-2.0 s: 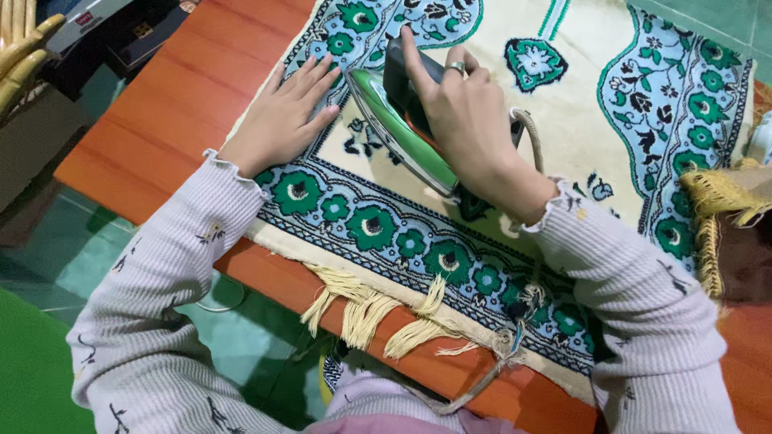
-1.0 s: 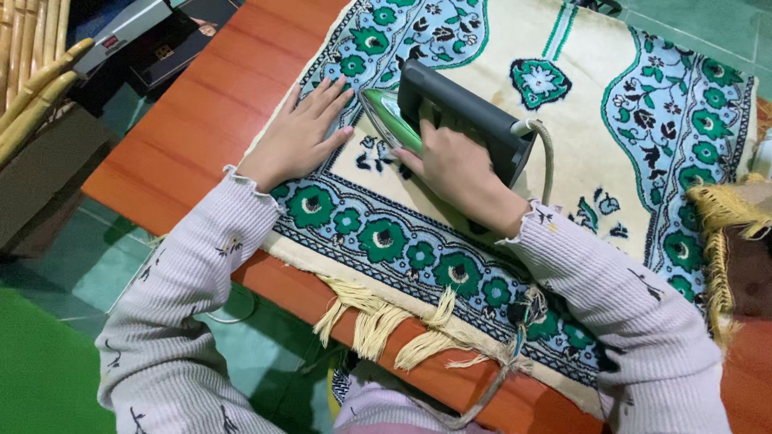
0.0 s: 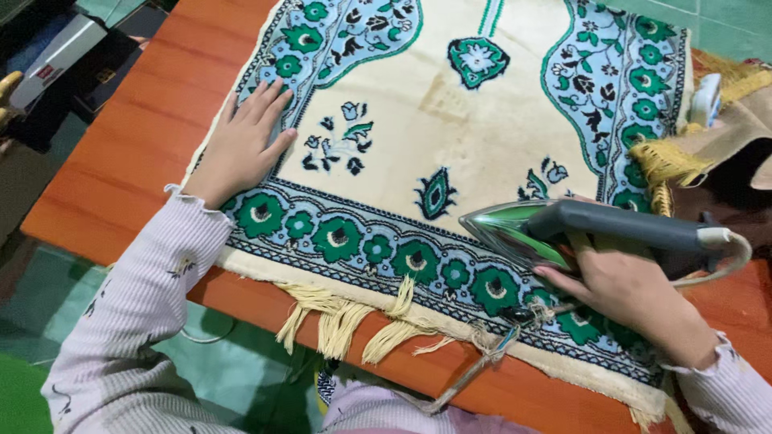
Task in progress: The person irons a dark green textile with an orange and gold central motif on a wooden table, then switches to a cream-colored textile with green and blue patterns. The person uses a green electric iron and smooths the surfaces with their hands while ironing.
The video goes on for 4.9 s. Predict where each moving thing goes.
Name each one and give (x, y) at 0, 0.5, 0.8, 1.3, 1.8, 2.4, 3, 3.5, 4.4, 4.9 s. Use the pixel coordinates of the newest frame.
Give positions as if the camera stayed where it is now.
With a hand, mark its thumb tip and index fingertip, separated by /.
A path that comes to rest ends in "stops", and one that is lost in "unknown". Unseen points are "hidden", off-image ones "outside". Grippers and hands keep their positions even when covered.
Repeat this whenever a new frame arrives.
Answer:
green electric iron: (585, 239) (512, 130) (485, 75) (487, 65) (561, 245) (544, 213) (576, 44) (539, 148) (565, 107) (547, 143)
left hand: (293, 134)/(287, 91) (289, 131)/(282, 87) (287, 128)/(282, 86) (287, 127)/(280, 83) (283, 131)/(279, 89) (390, 184)/(393, 128) stops
right hand: (541, 271)/(568, 204) (467, 165)/(492, 113) (442, 113)/(465, 65) (445, 109)/(467, 61) (510, 270)/(537, 209) (490, 239)/(509, 182) (514, 41)/(561, 3) (490, 178)/(513, 137) (509, 133)/(546, 77) (491, 174)/(522, 139)

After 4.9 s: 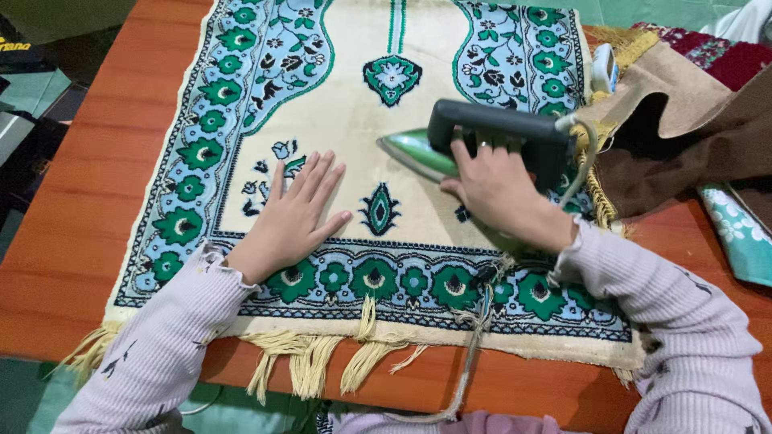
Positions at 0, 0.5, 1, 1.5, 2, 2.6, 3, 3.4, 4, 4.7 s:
green electric iron: (482, 147) (443, 234) (456, 186) (488, 128) (470, 222) (466, 230) (449, 222) (398, 112) (400, 99) (515, 238)
left hand: (346, 216)/(338, 162) (339, 209)/(340, 164) (342, 211)/(340, 163) (345, 212)/(340, 161) (345, 216)/(339, 163) (344, 216)/(338, 163) (337, 201)/(326, 150) (344, 211)/(325, 153) stops
right hand: (439, 186)/(460, 147) (430, 278)/(413, 236) (443, 221)/(438, 185) (451, 174)/(466, 114) (454, 300)/(453, 225) (493, 226)/(459, 158) (461, 231)/(430, 177) (390, 113)/(389, 49) (404, 105)/(401, 42) (528, 257)/(545, 192)

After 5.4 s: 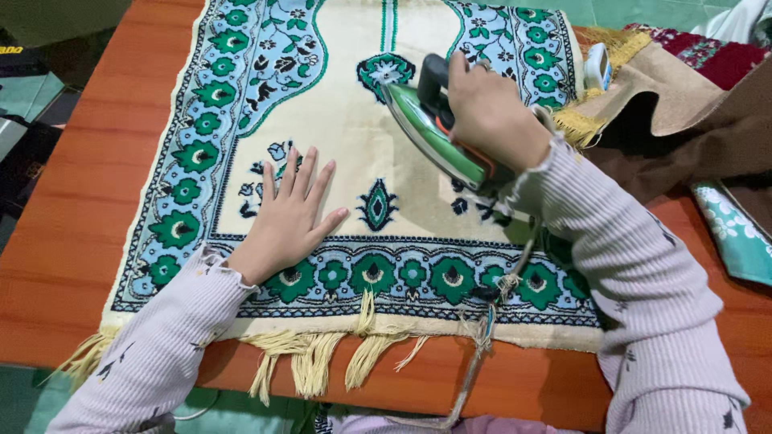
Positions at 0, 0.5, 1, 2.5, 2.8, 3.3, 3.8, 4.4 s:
green electric iron: (452, 130) (428, 77) (471, 128) (499, 92) (504, 97) (541, 205) (561, 275) (556, 256)
cream prayer mat with green and blue patterns: (380, 157) (380, 157) (380, 157) (380, 157) (380, 157) (380, 157) (380, 157) (332, 164)
left hand: (343, 213)/(329, 161) (344, 216)/(330, 165) (344, 217)/(331, 166) (341, 217)/(328, 165) (341, 218)/(329, 166) (339, 217)/(327, 165) (335, 222)/(328, 168) (286, 218)/(279, 176)
right hand: (451, 138)/(464, 77) (429, 76)/(443, 11) (457, 137)/(487, 73) (486, 95)/(520, 30) (489, 99)/(529, 28) (533, 210)/(578, 158) (567, 289)/(597, 230) (596, 261)/(606, 219)

